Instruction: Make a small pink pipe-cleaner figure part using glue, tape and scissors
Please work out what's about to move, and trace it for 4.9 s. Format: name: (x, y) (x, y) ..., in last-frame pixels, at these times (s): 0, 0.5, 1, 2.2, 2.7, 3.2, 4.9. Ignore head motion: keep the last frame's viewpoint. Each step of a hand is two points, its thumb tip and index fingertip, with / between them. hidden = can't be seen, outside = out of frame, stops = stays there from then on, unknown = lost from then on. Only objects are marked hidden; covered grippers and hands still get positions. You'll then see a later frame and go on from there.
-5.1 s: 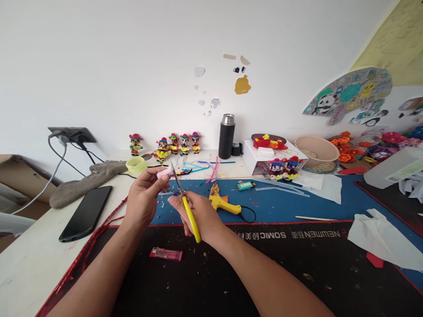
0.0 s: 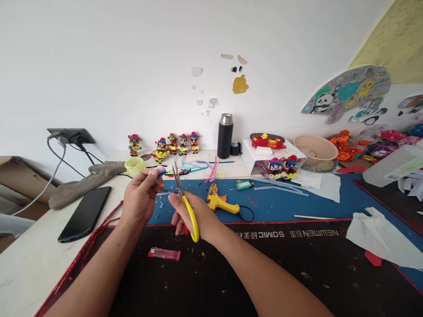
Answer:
left hand: (159, 170)/(160, 170) (163, 171)/(163, 169) (166, 173)/(166, 171) (174, 176)/(169, 174) (174, 175)/(168, 174) (174, 175)/(168, 174) (167, 173)/(165, 173)

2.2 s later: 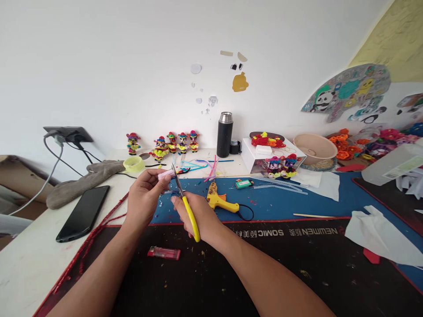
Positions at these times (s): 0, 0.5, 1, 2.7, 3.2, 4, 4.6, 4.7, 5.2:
left hand: (173, 174)/(168, 172) (174, 174)/(167, 172) (174, 174)/(167, 173) (166, 172)/(164, 172) (170, 172)/(166, 173) (171, 173)/(166, 173) (164, 171)/(165, 172) stops

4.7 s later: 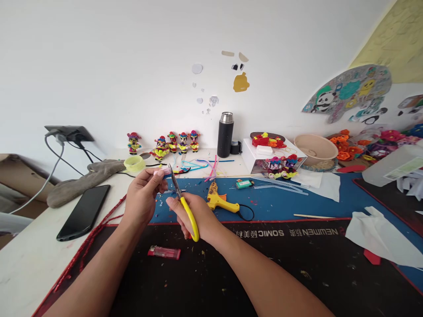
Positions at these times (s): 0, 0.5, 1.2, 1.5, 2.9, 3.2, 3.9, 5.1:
yellow and red handled scissors: (182, 200) (181, 200) (178, 202) (183, 199) (184, 198) hidden hidden (196, 190)
small pink pipe-cleaner piece: (161, 173) (161, 173) (161, 174) (160, 174) (167, 176) (168, 177) (165, 174) (182, 184)
left hand: (165, 170)/(165, 172) (165, 171)/(165, 173) (165, 171)/(165, 172) (163, 170)/(163, 170) (171, 174)/(170, 176) (173, 174)/(172, 175) (168, 171)/(168, 173) (181, 184)/(182, 187)
right hand: (162, 198)/(171, 211) (163, 196)/(169, 210) (160, 202)/(164, 211) (166, 195)/(169, 207) (168, 192)/(172, 207) unknown

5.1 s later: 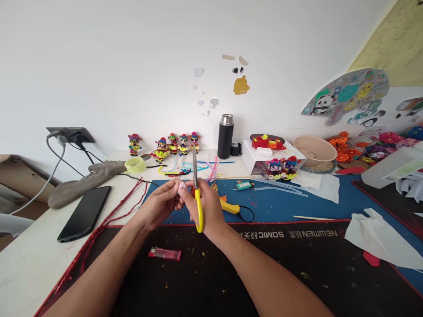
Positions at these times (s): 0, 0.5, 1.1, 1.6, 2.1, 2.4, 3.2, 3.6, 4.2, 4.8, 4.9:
small pink pipe-cleaner piece: (183, 186) (185, 186) (183, 187) (182, 188) (187, 184) (182, 182) (176, 179) (185, 185) stops
left hand: (182, 186)/(183, 188) (183, 185)/(187, 187) (188, 188)/(190, 189) (186, 187)/(188, 189) (187, 193)/(189, 194) (189, 190)/(185, 190) (186, 184)/(179, 185) (188, 191)/(183, 189) (189, 191)/(187, 183) (188, 187)/(184, 184) (188, 187)/(185, 183)
right hand: (176, 190)/(182, 188) (177, 191)/(183, 186) (179, 197)/(182, 187) (178, 199)/(181, 188) (182, 182)/(188, 185) (182, 182)/(185, 183) (184, 180)/(188, 185) (178, 187)/(188, 189) (178, 185)/(186, 190) (182, 183)/(186, 186) (182, 183)/(186, 185)

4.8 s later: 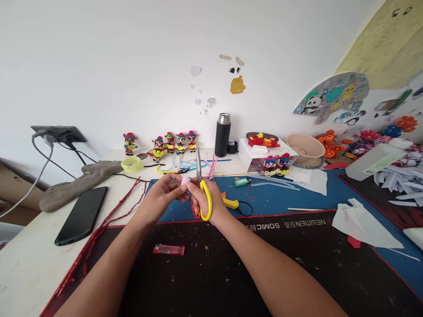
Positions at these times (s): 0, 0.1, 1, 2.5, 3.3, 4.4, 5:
yellow and red handled scissors: (201, 184) (201, 184) (202, 183) (197, 187) (194, 187) (189, 193) (187, 197)
small pink pipe-cleaner piece: (186, 181) (186, 181) (186, 182) (178, 179) (174, 178) (165, 172) (165, 175)
left hand: (191, 185)/(185, 182) (191, 184)/(186, 181) (192, 186)/(186, 184) (185, 179)/(185, 177) (181, 176)/(174, 175) (163, 167)/(164, 173) (167, 168)/(165, 175)
right hand: (185, 181)/(187, 184) (184, 180)/(187, 183) (186, 181)/(189, 185) (183, 179)/(186, 190) (187, 176)/(177, 189) (179, 184)/(172, 195) (171, 194)/(174, 206)

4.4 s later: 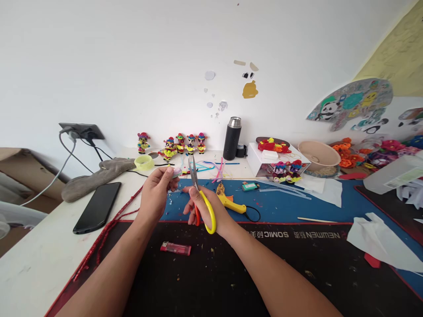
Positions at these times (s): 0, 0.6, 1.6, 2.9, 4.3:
left hand: (175, 167)/(175, 172) (179, 168)/(175, 175) (183, 171)/(178, 177) (182, 173)/(179, 168) (179, 171)/(177, 169)
right hand: (190, 185)/(181, 195) (182, 193)/(183, 205) (179, 196)/(183, 207) (185, 190)/(184, 202) (188, 187)/(182, 195)

